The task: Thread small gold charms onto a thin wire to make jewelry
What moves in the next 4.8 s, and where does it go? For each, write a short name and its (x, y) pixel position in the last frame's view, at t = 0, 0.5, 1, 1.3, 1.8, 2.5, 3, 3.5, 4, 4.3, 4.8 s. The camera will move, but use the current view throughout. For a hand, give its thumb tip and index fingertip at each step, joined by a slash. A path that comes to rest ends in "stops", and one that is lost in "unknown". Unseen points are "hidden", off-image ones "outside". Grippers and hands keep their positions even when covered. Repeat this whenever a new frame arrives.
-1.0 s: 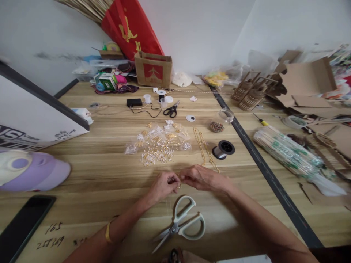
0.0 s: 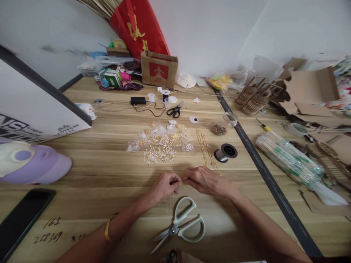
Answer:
right hand: (187, 181)/(187, 183) (185, 179)/(187, 181) (186, 185)/(184, 187) (184, 186)/(183, 186) (184, 185)/(184, 187) (183, 191)/(182, 195) (184, 187)/(184, 190) (181, 191)/(181, 195) (185, 189)/(183, 190) (185, 184)/(183, 186) (186, 180)/(182, 183)

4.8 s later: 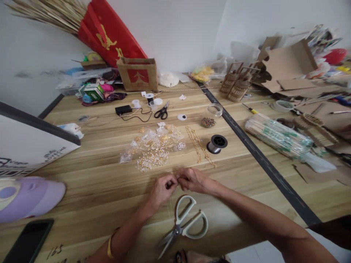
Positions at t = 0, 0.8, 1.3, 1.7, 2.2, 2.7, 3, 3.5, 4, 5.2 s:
thin wire with small gold charms: (178, 185) (179, 181) (177, 180) (177, 181) (177, 178) (178, 178) (178, 179) (178, 179) (176, 181) (176, 177)
left hand: (174, 185)/(175, 189) (176, 181)/(179, 187) (175, 180)/(178, 185) (175, 180)/(178, 184) (174, 178)/(177, 182) (175, 179)/(176, 181) (176, 179)/(175, 182) (176, 180)/(175, 182) (177, 179)/(174, 181) (172, 178)/(175, 183)
right hand: (181, 180)/(178, 184) (182, 183)/(178, 184) (180, 180)/(179, 181) (178, 181)/(178, 182) (179, 179)/(178, 180) (179, 177)/(178, 178) (179, 178)/(180, 180) (180, 175)/(180, 177) (181, 175)/(181, 177) (178, 176)/(179, 179)

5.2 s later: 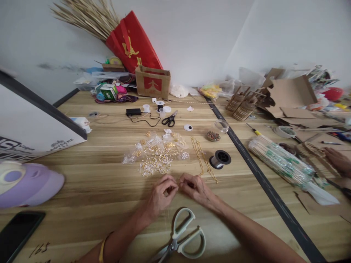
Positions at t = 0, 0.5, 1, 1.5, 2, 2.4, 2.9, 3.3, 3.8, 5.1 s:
left hand: (176, 187)/(178, 192) (176, 188)/(179, 194) (176, 188)/(176, 190) (176, 188)/(177, 190) (176, 187)/(176, 188) (178, 187)/(178, 187) (180, 187)/(178, 186) (181, 186)/(179, 185) (181, 188)/(177, 187) (182, 188)/(178, 190)
right hand: (181, 185)/(182, 189) (181, 186)/(182, 188) (182, 188)/(180, 191) (180, 193)/(178, 192) (176, 188)/(178, 189) (177, 185)/(179, 188) (179, 186)/(180, 188) stops

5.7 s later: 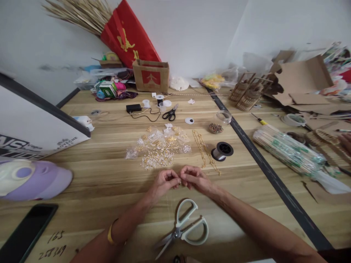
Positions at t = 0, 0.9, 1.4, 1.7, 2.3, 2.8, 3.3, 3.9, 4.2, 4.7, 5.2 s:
left hand: (183, 180)/(180, 182) (184, 181)/(181, 183) (184, 181)/(180, 182) (183, 181)/(179, 182) (183, 179)/(180, 182) (181, 175)/(181, 180) (182, 178)/(182, 177) (181, 176)/(179, 180) (180, 176)/(178, 180) (181, 175)/(177, 180) (178, 171)/(175, 175)
right hand: (182, 176)/(182, 178) (185, 185)/(186, 185) (185, 184)/(186, 184) (185, 184)/(186, 185) (181, 180)/(184, 182) (180, 178)/(183, 180) (180, 176)/(183, 179) (183, 178)/(185, 181) (186, 180)/(189, 184) (189, 168)/(190, 177) (188, 167)/(188, 176)

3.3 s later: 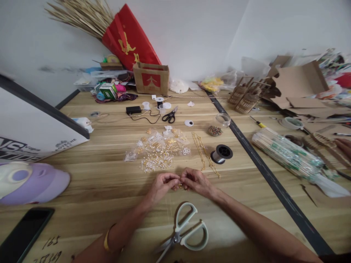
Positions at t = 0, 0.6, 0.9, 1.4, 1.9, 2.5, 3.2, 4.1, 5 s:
left hand: (181, 181)/(181, 180) (180, 179)/(178, 183) (180, 179)/(177, 183) (181, 178)/(177, 183) (178, 174)/(174, 178) (176, 172)/(172, 177) (178, 176)/(176, 181) (183, 185)/(181, 186) (183, 187)/(181, 189)
right hand: (180, 179)/(183, 182) (183, 181)/(184, 184) (186, 183)/(189, 187) (189, 171)/(190, 180) (188, 171)/(188, 179) (187, 170)/(188, 179) (180, 184)/(180, 183) (181, 179)/(182, 182) (185, 170)/(185, 170)

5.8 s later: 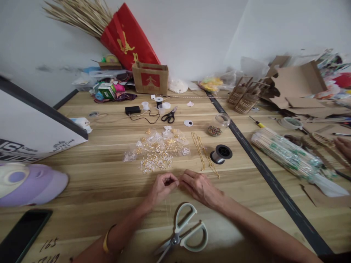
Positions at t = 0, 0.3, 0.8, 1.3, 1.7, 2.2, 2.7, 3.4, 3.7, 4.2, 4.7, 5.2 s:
left hand: (179, 183)/(177, 186) (181, 183)/(178, 186) (180, 184)/(177, 186) (180, 184)/(176, 186) (181, 185)/(179, 187) (179, 180)/(179, 185) (180, 181)/(176, 185) (178, 177)/(176, 182) (179, 178)/(177, 182) (178, 177)/(176, 182) stops
right hand: (182, 183)/(180, 186) (183, 182)/(182, 187) (184, 182)/(183, 187) (185, 181)/(183, 186) (182, 180)/(183, 185) (182, 177)/(183, 181) (182, 181)/(182, 185) (180, 177)/(179, 177) (178, 183)/(179, 182) stops

